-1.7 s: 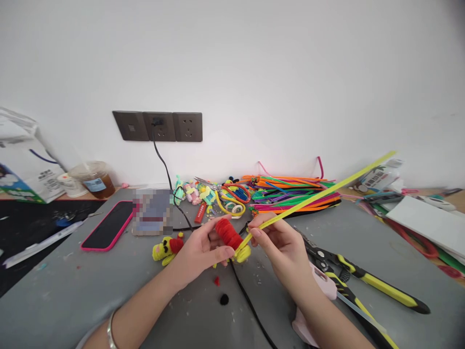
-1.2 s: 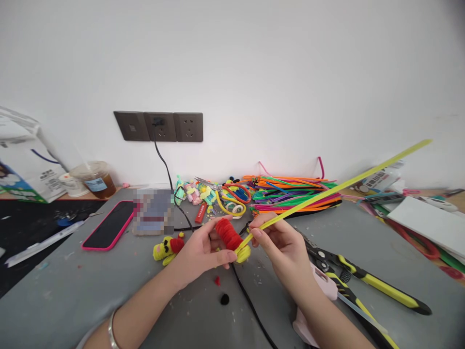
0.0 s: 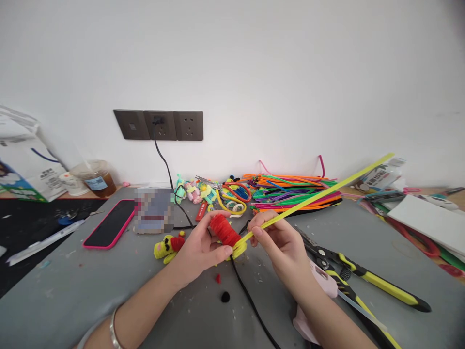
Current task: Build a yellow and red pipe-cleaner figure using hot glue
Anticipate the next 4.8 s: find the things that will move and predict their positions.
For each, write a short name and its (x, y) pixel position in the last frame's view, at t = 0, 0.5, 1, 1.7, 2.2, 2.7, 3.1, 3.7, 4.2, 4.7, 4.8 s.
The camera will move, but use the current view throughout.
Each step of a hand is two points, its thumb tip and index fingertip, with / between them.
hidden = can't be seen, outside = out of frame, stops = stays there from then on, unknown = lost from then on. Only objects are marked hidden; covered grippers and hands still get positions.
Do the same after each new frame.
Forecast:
red pipe-cleaner coil body: (225, 232) (224, 232) (221, 229) (208, 220) (206, 219) (210, 224) (214, 229) (208, 223) (213, 227) (218, 230) (219, 230)
yellow pipe cleaner: (309, 202) (314, 202) (340, 239) (315, 288) (305, 288) (306, 280) (314, 282) (321, 289) (315, 288) (329, 250) (330, 250)
left hand: (235, 247)/(231, 217) (234, 250)/(230, 217) (230, 244)/(224, 216) (222, 225)/(209, 213) (222, 225)/(206, 213) (225, 233)/(210, 217) (227, 240)/(214, 221) (223, 230)/(209, 218) (228, 234)/(213, 222) (233, 237)/(219, 227) (232, 235)/(220, 228)
right hand: (253, 225)/(254, 232) (249, 228)/(254, 232) (242, 231)/(246, 239) (235, 239)/(240, 246) (235, 241)/(235, 247) (247, 230)/(242, 230) (244, 234)/(241, 238) (230, 249)/(229, 257) (231, 255)/(232, 261) (237, 247)/(236, 254) (237, 246)/(237, 253)

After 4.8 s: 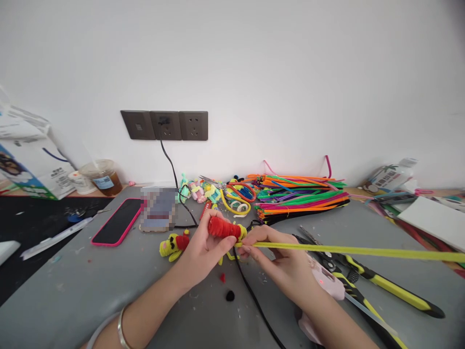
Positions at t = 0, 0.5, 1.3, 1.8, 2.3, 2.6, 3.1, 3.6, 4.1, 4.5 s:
red pipe-cleaner coil body: (225, 229) (227, 232) (230, 242) (223, 236) (215, 225) (218, 229) (232, 244) (234, 248) (227, 236) (219, 226)
yellow pipe cleaner: (338, 250) (336, 234) (281, 214) (287, 244) (265, 247) (265, 247) (260, 229) (256, 243) (249, 239) (238, 225)
left hand: (237, 234)/(225, 227) (235, 237)/(230, 229) (241, 254)/(235, 237) (235, 243)/(221, 231) (227, 227)/(216, 221) (229, 232)/(224, 224) (242, 253)/(243, 238) (250, 264)/(247, 244) (240, 240)/(234, 231) (232, 228)/(221, 228)
right hand: (242, 245)/(242, 252) (246, 238)/(244, 245) (254, 222)/(256, 230) (248, 232)/(251, 243) (244, 237)/(242, 243) (245, 240)/(241, 245) (250, 233)/(244, 239) (251, 225)/(252, 230) (247, 225)/(249, 232) (239, 239)/(242, 249)

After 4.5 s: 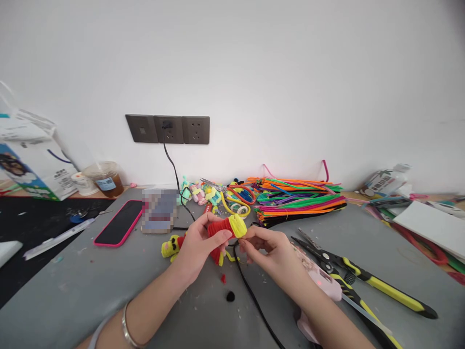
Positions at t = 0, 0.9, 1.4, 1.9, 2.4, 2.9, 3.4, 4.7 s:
red pipe-cleaner coil body: (221, 228) (224, 232) (229, 238) (233, 241) (231, 243) (241, 254) (238, 244) (236, 246)
yellow pipe cleaner: (238, 227) (241, 232) (246, 235) (251, 241) (248, 245) (251, 235) (245, 230) (240, 233)
left hand: (233, 229)/(222, 229) (235, 237)/(231, 228) (238, 244)/(243, 233) (238, 245)/(245, 233) (235, 232)/(241, 231) (240, 237)/(240, 238) (243, 248)/(242, 230) (243, 246)/(244, 230)
right hand: (240, 240)/(243, 250) (241, 242)/(243, 252) (240, 248)/(241, 251) (243, 240)/(246, 246) (237, 255)/(240, 239) (239, 248)/(246, 242) (238, 246)/(243, 235) (247, 240)/(242, 229)

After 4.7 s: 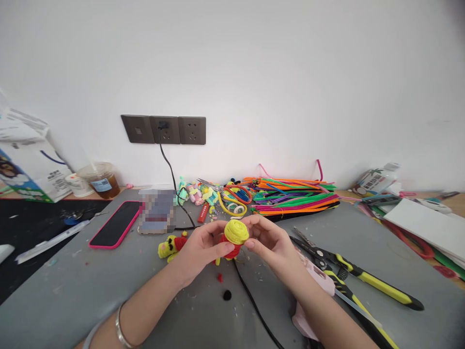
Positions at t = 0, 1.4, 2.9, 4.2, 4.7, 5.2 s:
red pipe-cleaner coil body: (232, 245) (226, 242) (227, 243) (217, 223) (218, 223) (224, 237)
yellow pipe cleaner: (236, 232) (240, 240) (242, 229) (231, 215) (233, 220) (245, 213)
left hand: (239, 245)/(240, 229) (237, 250)/(245, 236) (234, 236)/(240, 237) (220, 218)/(221, 209) (222, 216)/(220, 209) (225, 225)/(234, 230)
right hand: (242, 239)/(238, 228) (245, 247)/(242, 232) (250, 233)/(246, 208) (248, 229)/(247, 234) (252, 238)/(248, 246) (279, 211)/(275, 217)

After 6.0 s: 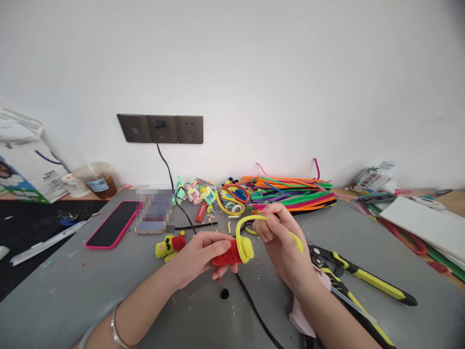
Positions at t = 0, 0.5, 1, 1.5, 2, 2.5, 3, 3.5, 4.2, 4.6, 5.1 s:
red pipe-cleaner coil body: (228, 254) (218, 248) (216, 256) (218, 258) (217, 257) (218, 256) (217, 256) (219, 259) (219, 260) (221, 251) (227, 260)
yellow pipe cleaner: (244, 231) (238, 238) (233, 257) (232, 259) (231, 258) (233, 259) (233, 259) (234, 262) (239, 263) (241, 243) (247, 250)
left hand: (237, 240)/(241, 257) (222, 219)/(225, 243) (223, 224)/(222, 258) (224, 229)/(223, 264) (222, 231)/(221, 257) (219, 236)/(220, 256) (220, 236)/(219, 259) (227, 233)/(224, 257) (226, 235)/(223, 258) (228, 231)/(222, 247) (236, 241)/(228, 259)
right hand: (265, 214)/(266, 218) (241, 243)/(243, 244) (231, 271)/(236, 270) (231, 267)/(238, 270) (232, 263)/(234, 269) (234, 261)/(237, 271) (235, 264)/(236, 272) (236, 265)/(237, 276) (236, 238)/(233, 246) (245, 226)/(242, 229) (252, 223)/(247, 223)

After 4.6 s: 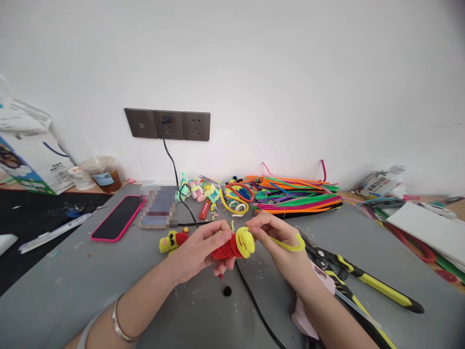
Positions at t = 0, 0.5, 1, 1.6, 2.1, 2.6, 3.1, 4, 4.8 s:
red pipe-cleaner coil body: (226, 248) (231, 257) (229, 255) (228, 240) (215, 222) (228, 242) (232, 256) (222, 236) (222, 240)
yellow pipe cleaner: (246, 241) (252, 249) (249, 248) (242, 229) (230, 219) (249, 242) (256, 262) (243, 235) (241, 238)
left hand: (234, 229)/(227, 244) (242, 239)/(232, 257) (240, 237)/(232, 253) (236, 231)/(238, 230) (225, 217)/(220, 213) (237, 250)/(238, 236) (247, 274)/(244, 253) (238, 243)/(237, 227) (236, 248)/(237, 230)
right hand: (251, 225)/(247, 227) (258, 222)/(253, 222) (248, 227)/(242, 220) (245, 229)/(248, 233) (240, 249)/(234, 256) (252, 236)/(242, 240) (248, 235)/(247, 240) (248, 232)/(251, 226) (245, 232)/(244, 221)

